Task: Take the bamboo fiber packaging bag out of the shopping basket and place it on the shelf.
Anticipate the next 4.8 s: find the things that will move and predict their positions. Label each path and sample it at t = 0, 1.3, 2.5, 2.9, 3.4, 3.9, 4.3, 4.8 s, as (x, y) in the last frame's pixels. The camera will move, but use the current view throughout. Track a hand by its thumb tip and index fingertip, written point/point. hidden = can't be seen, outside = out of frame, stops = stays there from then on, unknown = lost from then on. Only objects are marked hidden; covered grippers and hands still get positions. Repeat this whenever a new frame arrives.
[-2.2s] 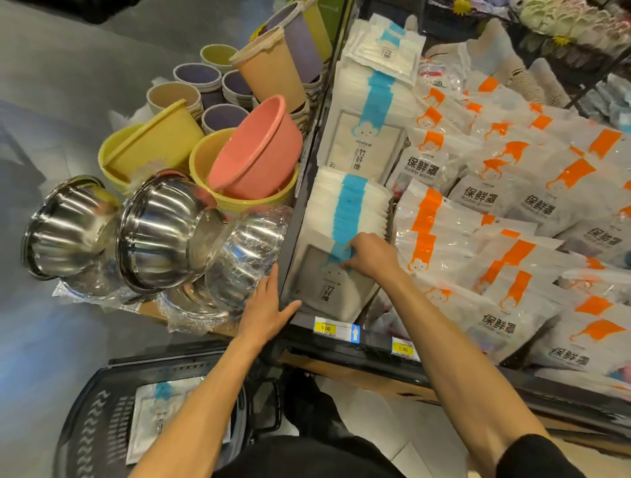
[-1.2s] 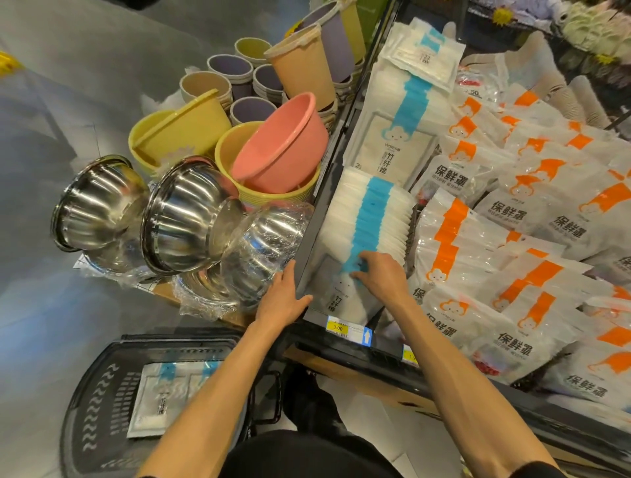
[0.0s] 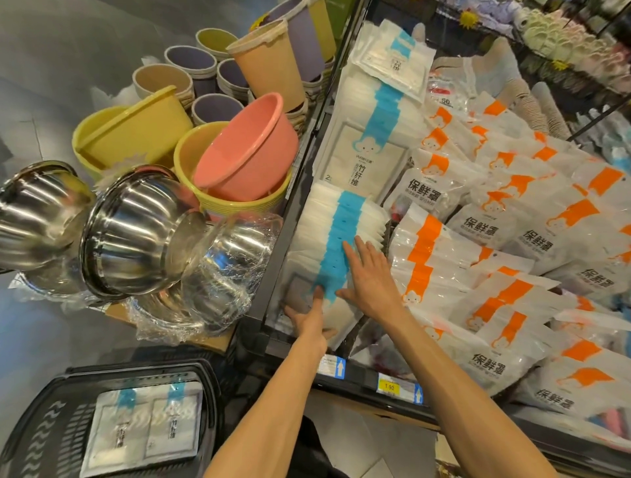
left hand: (322, 283)/(285, 304) (311, 279)/(289, 300) (302, 301)/(290, 287) (255, 307)/(251, 280) (178, 394)/(177, 336) outside/(2, 465) outside outside
right hand: (335, 290)/(348, 240) (328, 288)/(347, 239) (332, 301)/(342, 262) (329, 319)/(341, 284) (279, 401)/(296, 355) outside/(181, 450) outside/(96, 459) (92, 461)/(119, 428)

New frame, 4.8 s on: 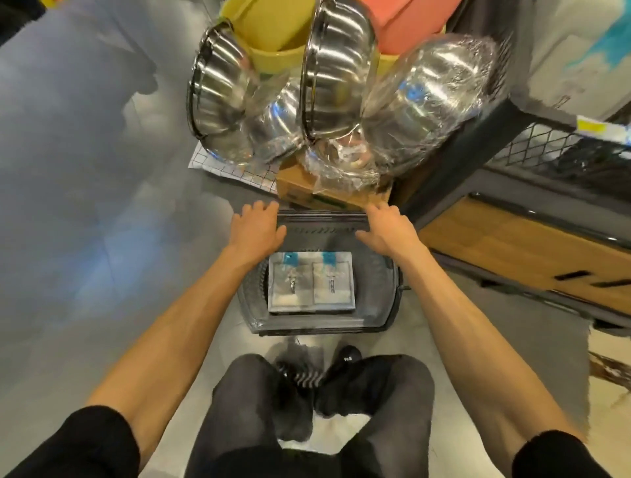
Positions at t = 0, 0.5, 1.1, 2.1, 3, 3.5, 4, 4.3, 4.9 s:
white bamboo fiber bag with blue stripe: (332, 281) (332, 281) (332, 283) (329, 285) (324, 281) (354, 304) (525, 369) outside outside
white bamboo fiber bag with blue stripe: (291, 282) (291, 282) (292, 284) (292, 288) (285, 285) (288, 295) (416, 332) (484, 316) (550, 201)
left hand: (283, 226)/(272, 212) (289, 265)/(281, 255) (287, 277)/(271, 273) (285, 278)/(276, 278) (279, 273)/(277, 272) (285, 276)/(285, 275) (410, 304)/(408, 294) (479, 288)/(475, 277) (537, 169)/(533, 162)
right hand: (357, 230)/(369, 213) (341, 267)/(349, 253) (338, 271)/(350, 261) (332, 275)/(349, 271) (331, 268)/(337, 267) (383, 283)/(384, 283) (573, 331)/(565, 328) outside outside

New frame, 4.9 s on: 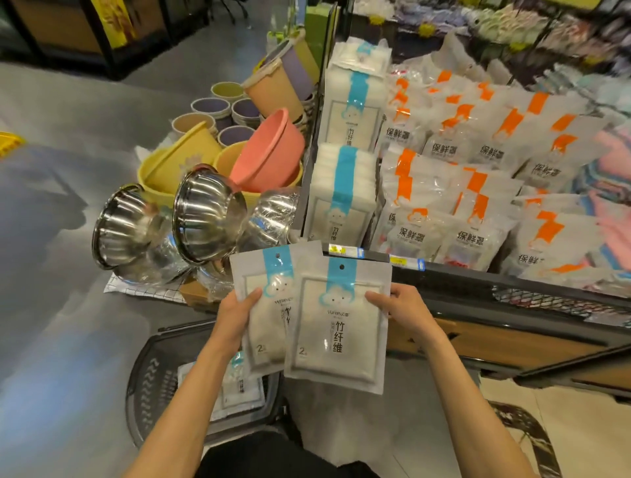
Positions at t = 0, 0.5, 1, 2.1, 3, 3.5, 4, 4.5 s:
white bamboo fiber bag with blue stripe: (338, 324) (343, 256) (350, 187) (335, 218) (337, 220) (337, 220) hidden hidden
white bamboo fiber bag with blue stripe: (273, 309) (257, 247) (255, 221) (263, 219) (269, 222) (276, 222) (318, 216) (343, 203)
left hand: (261, 292)/(263, 287) (236, 234)/(235, 228) (232, 209)/(232, 203) (240, 207)/(241, 202) (248, 211)/(247, 206) (257, 209)/(257, 203) (304, 201)/(306, 196) (329, 188)/(328, 184)
right hand: (368, 294)/(366, 289) (366, 231)/(367, 231) (369, 182)/(372, 177) (351, 211)/(354, 214) (358, 213)/(364, 218) (361, 215)/(372, 208) (356, 185)/(357, 162) (353, 189)/(364, 183)

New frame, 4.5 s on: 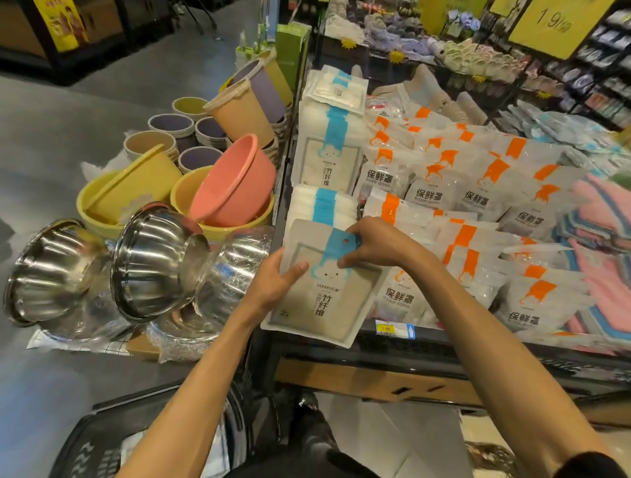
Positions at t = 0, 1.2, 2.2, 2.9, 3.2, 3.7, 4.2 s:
white bamboo fiber bag with blue stripe: (325, 284) (314, 278) (311, 287) stops
left hand: (307, 261)/(306, 253) (296, 306)/(266, 273) (296, 306)/(266, 273) (287, 305)/(267, 275) (265, 284)/(257, 276) (234, 297)/(227, 275) (150, 398)/(140, 360)
right hand: (337, 264)/(350, 254) (323, 259)/(329, 257) (323, 266)/(324, 266) (323, 258)/(324, 253) (316, 268)/(321, 252) (291, 304)/(295, 274) (244, 380)/(253, 337)

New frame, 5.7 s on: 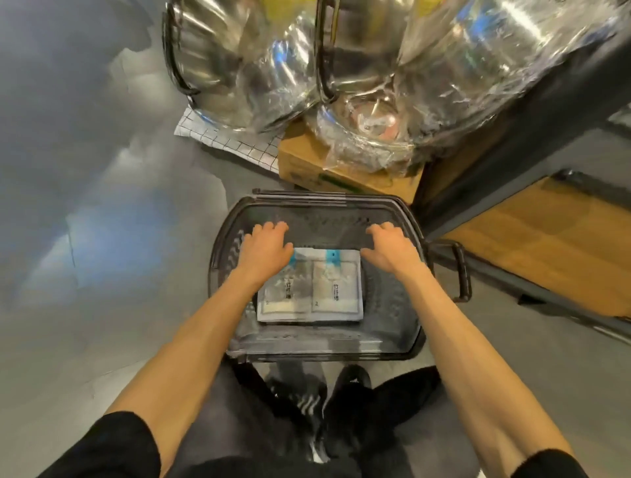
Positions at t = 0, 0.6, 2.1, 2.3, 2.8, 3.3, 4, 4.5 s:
white bamboo fiber bag with blue stripe: (336, 286) (336, 286) (331, 292) (364, 296) outside outside outside hidden
white bamboo fiber bag with blue stripe: (285, 287) (287, 286) (265, 278) (271, 279) (553, 347) outside outside outside
left hand: (288, 243)/(281, 228) (281, 268)/(269, 259) (260, 249)/(262, 246) (272, 238)/(271, 235) (592, 264)/(562, 252) outside outside outside
right hand: (362, 249)/(370, 230) (349, 270)/(357, 259) (364, 255)/(362, 267) (422, 256)/(417, 264) outside outside outside unknown

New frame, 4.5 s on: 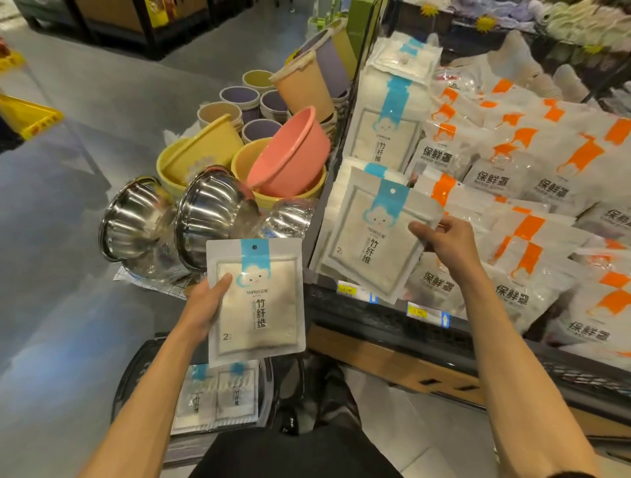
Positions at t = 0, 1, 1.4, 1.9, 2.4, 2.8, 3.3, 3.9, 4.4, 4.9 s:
white bamboo fiber bag with blue stripe: (378, 237) (354, 256) (351, 263) (350, 261) (351, 262) (353, 262) hidden hidden hidden hidden
white bamboo fiber bag with blue stripe: (256, 302) (264, 282) (269, 288) (273, 283) (279, 284) (288, 280) (338, 261) (373, 236) (360, 236) (351, 250)
left hand: (230, 277)/(235, 274) (237, 258)/(241, 256) (241, 265)/(246, 262) (246, 260)/(252, 258) (252, 261)/(257, 259) (263, 258)/(267, 253) (324, 238)/(325, 238) (349, 216)/(348, 220) (335, 272)/(305, 235) (332, 274)/(303, 237)
right hand: (411, 227)/(415, 223) (372, 250)/(383, 262) (372, 258)/(377, 265) (372, 257)/(375, 259) (373, 258)/(381, 266) (378, 254)/(386, 249) (377, 234)/(376, 204) (384, 216)/(394, 209) (371, 225)/(387, 218) (363, 234)/(365, 230)

